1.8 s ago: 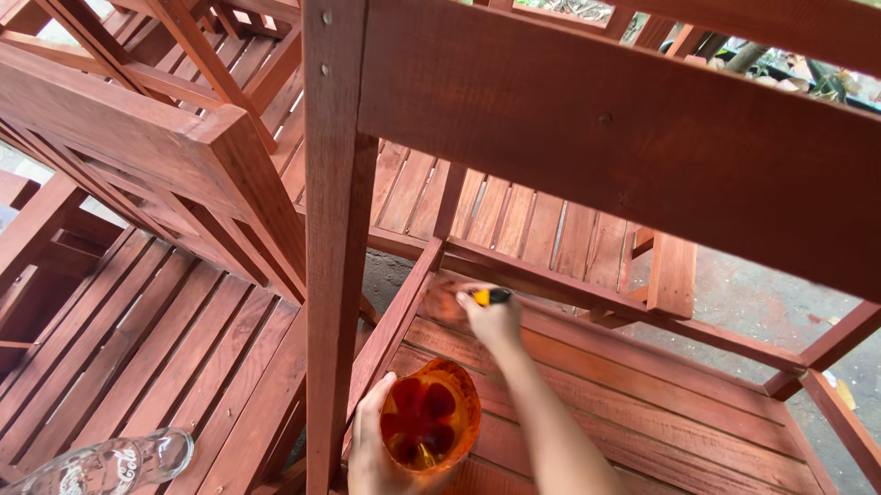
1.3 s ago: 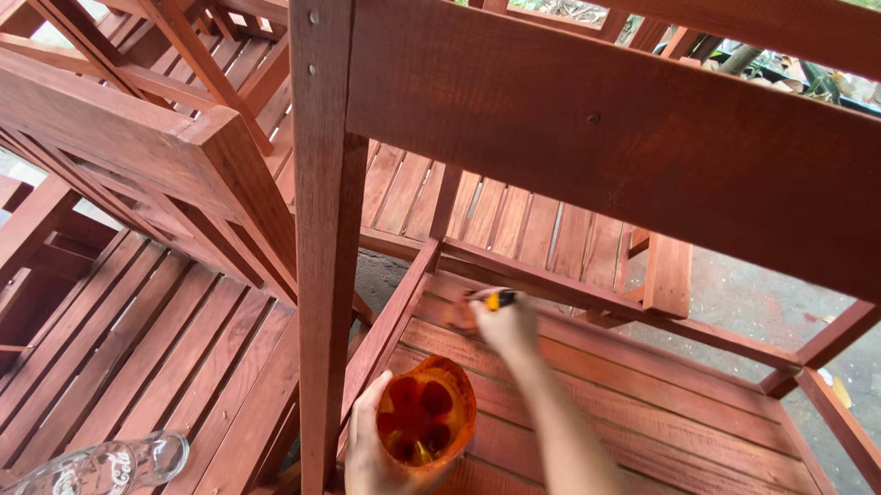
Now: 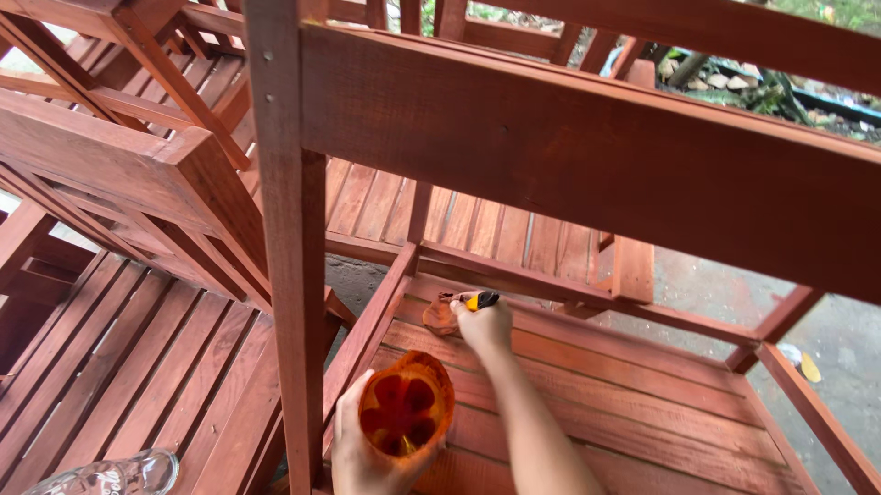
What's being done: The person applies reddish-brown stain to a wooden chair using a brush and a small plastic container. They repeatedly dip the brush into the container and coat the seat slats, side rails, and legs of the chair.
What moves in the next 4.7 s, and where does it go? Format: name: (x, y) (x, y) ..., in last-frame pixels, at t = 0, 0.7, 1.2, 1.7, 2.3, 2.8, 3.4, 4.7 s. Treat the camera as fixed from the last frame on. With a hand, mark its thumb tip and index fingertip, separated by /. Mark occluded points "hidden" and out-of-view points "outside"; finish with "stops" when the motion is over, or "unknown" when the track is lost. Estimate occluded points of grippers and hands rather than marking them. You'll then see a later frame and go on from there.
orange-stained plastic container: (406, 408) (486, 423) (572, 428) (623, 465) (589, 437) (502, 375) (519, 377) (545, 398)
paintbrush with yellow and black handle: (461, 307) (754, 400) (766, 473) outside (696, 473) (662, 369) (723, 368) (713, 366)
left hand: (434, 436)/(367, 376) (511, 459)/(453, 379) (584, 466)/(544, 380) (633, 487)/(600, 407) (602, 464)/(560, 379) (520, 404)/(469, 341) (529, 411)/(491, 339) (554, 434)/(517, 357)
right hand: (452, 299)/(458, 298) (737, 395)/(756, 393) (767, 484)/(754, 448) outside/(676, 479) (683, 486)/(670, 450) (665, 355)/(661, 360) (712, 357)/(727, 356) (700, 369)/(706, 360)

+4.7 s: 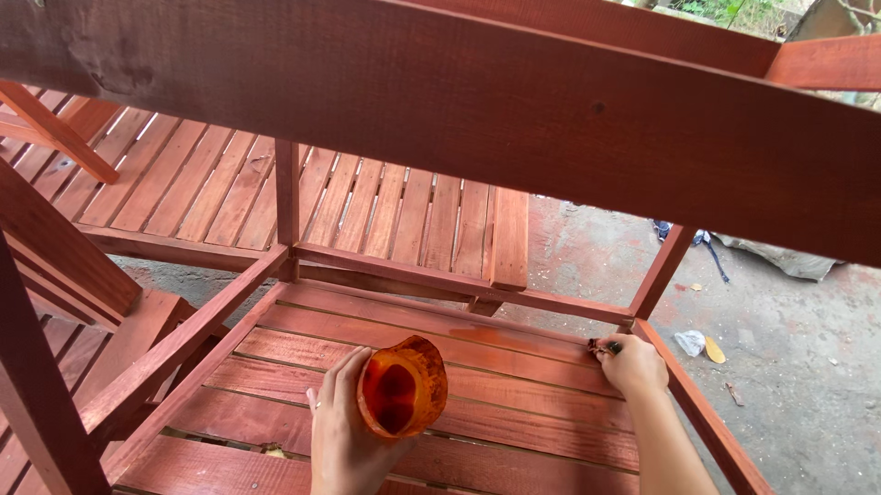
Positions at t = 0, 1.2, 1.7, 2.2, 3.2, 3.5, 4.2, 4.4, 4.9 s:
orange-stained plastic container: (401, 389) (400, 389) (404, 390) (401, 386) (297, 377) (318, 376) (326, 376) (305, 362) (262, 368)
paintbrush with yellow and black handle: (604, 348) (619, 337) (610, 336) (575, 348) (525, 337) (498, 329) (366, 372) (420, 333) (405, 307)
left hand: (414, 429)/(366, 346) (415, 425)/(365, 346) (420, 425)/(368, 345) (410, 419)/(361, 347) (319, 411)/(258, 345) (330, 412)/(282, 339) (338, 417)/(289, 330) (321, 396)/(268, 328) (282, 400)/(225, 334)
right hand: (593, 352)/(599, 344) (614, 336)/(623, 333) (597, 337)/(605, 325) (567, 351)/(572, 342) (516, 343)/(516, 331) (495, 345)/(489, 319) (355, 394)/(344, 369) (425, 335)/(420, 319) (397, 313)/(398, 299)

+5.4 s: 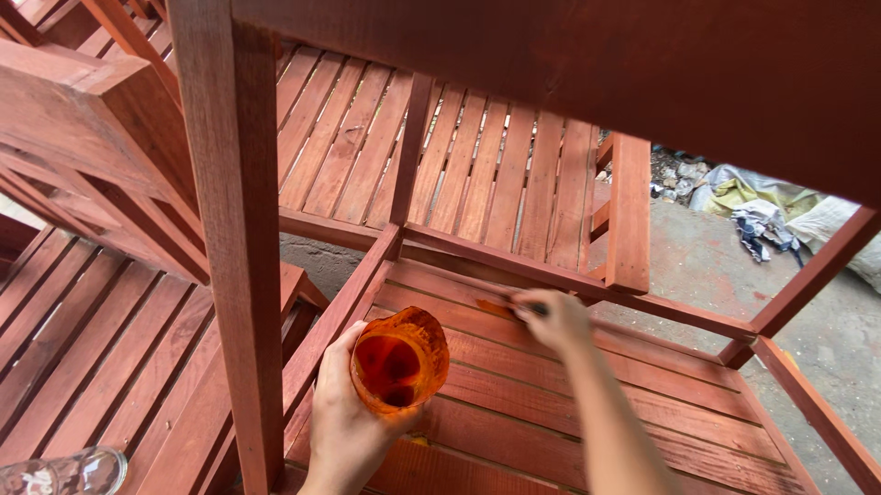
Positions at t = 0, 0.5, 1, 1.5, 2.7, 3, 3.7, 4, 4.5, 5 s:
paintbrush with yellow and black handle: (524, 308) (626, 346) (508, 282) (543, 286) (453, 271) (419, 265) (421, 270) (419, 272) (411, 277) (603, 351)
right hand: (514, 308)/(514, 298) (619, 355)/(615, 342) (502, 283)/(503, 273) (529, 284)/(530, 278) (448, 265)/(452, 260) (410, 262)/(414, 251) (417, 274)/(414, 258) (412, 279)/(403, 263) (410, 284)/(399, 266) (609, 365)/(593, 342)

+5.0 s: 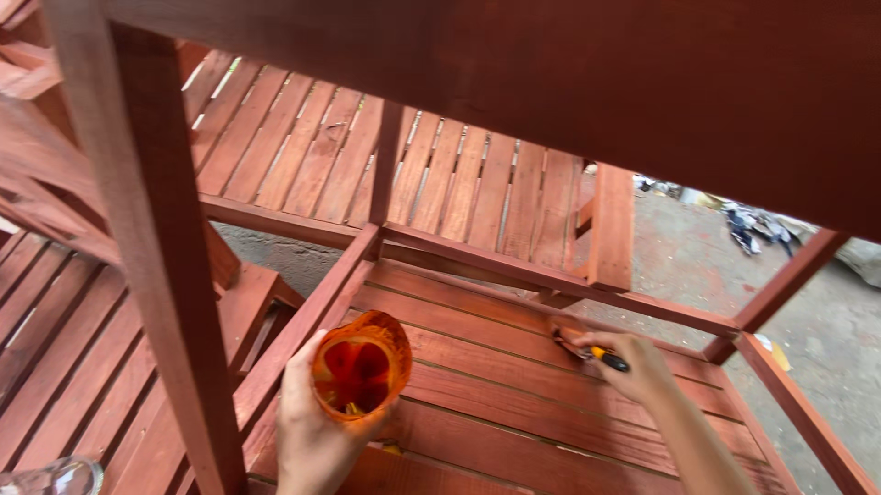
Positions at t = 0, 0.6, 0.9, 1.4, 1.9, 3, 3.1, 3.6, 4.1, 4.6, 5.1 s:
orange-stained plastic container: (359, 368) (376, 374) (429, 376) (489, 393) (531, 401) (441, 477) (424, 490) outside outside outside outside
paintbrush with yellow and black handle: (588, 349) (468, 302) (633, 350) (553, 322) (696, 367) (597, 387) (547, 379) outside outside outside outside
left hand: (390, 396)/(326, 331) (411, 405)/(349, 342) (462, 415)/(401, 345) (521, 431)/(461, 361) (555, 438)/(498, 364) outside/(407, 433) outside/(387, 446) outside outside outside outside
right hand: (594, 364)/(579, 340) (468, 316)/(458, 299) (631, 360)/(624, 344) (551, 335)/(548, 319) (696, 374)/(694, 360) (595, 389)/(588, 371) (541, 384)/(539, 365) outside outside outside outside

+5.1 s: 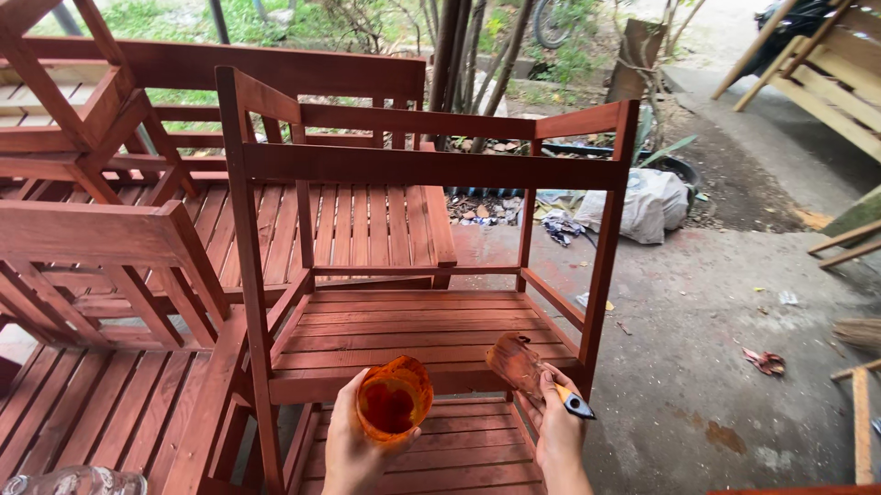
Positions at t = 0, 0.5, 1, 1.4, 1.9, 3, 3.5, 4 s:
orange-stained plastic container: (394, 400) (376, 382) (339, 387) (354, 361) (288, 387) (224, 402) (238, 394) (313, 371)
paintbrush with yellow and black handle: (540, 378) (519, 350) (389, 328) (541, 338) (377, 355) (310, 321) (330, 328) (450, 334)
left hand: (415, 431)/(368, 370) (401, 399)/(348, 356) (369, 399)/(311, 369) (380, 379)/(331, 338) (318, 404)/(264, 360) (258, 415)/(190, 378) (266, 411)/(204, 368) (338, 391)/(288, 344)
right hand: (549, 375)/(545, 369) (522, 353)/(525, 348) (380, 316)/(381, 319) (536, 330)/(543, 330) (369, 349)/(370, 345) (299, 313)/(312, 322) (327, 315)/(339, 324) (448, 323)/(461, 329)

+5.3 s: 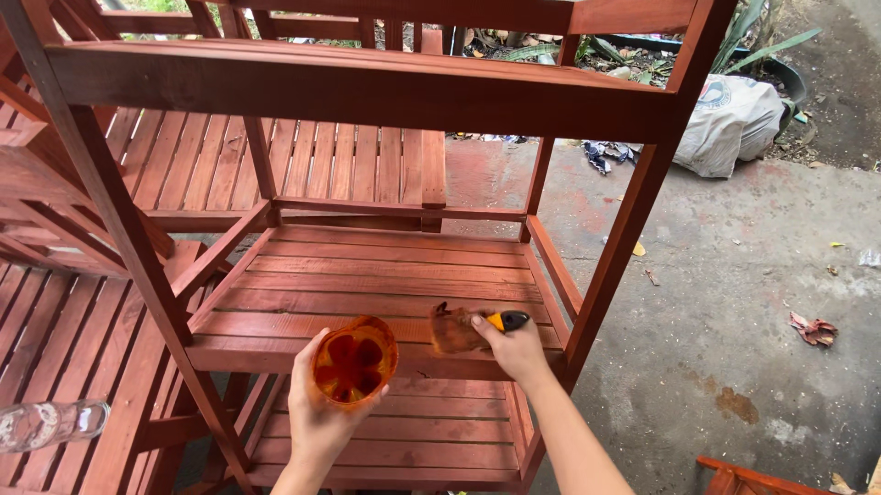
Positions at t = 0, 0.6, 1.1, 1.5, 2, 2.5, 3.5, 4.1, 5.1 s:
orange-stained plastic container: (354, 363) (287, 442) outside outside outside outside outside outside outside
paintbrush with yellow and black handle: (476, 325) (440, 381) (286, 405) (565, 413) (394, 393) (126, 413) outside outside outside
left hand: (384, 386)/(326, 332) (323, 466)/(256, 408) outside/(107, 484) outside/(200, 457) outside/(116, 483) outside outside outside outside/(424, 480)
right hand: (474, 320)/(474, 314) (431, 385)/(438, 367) (272, 403)/(269, 388) (563, 413)/(571, 397) (379, 380)/(396, 366) (101, 405)/(115, 382) outside outside outside

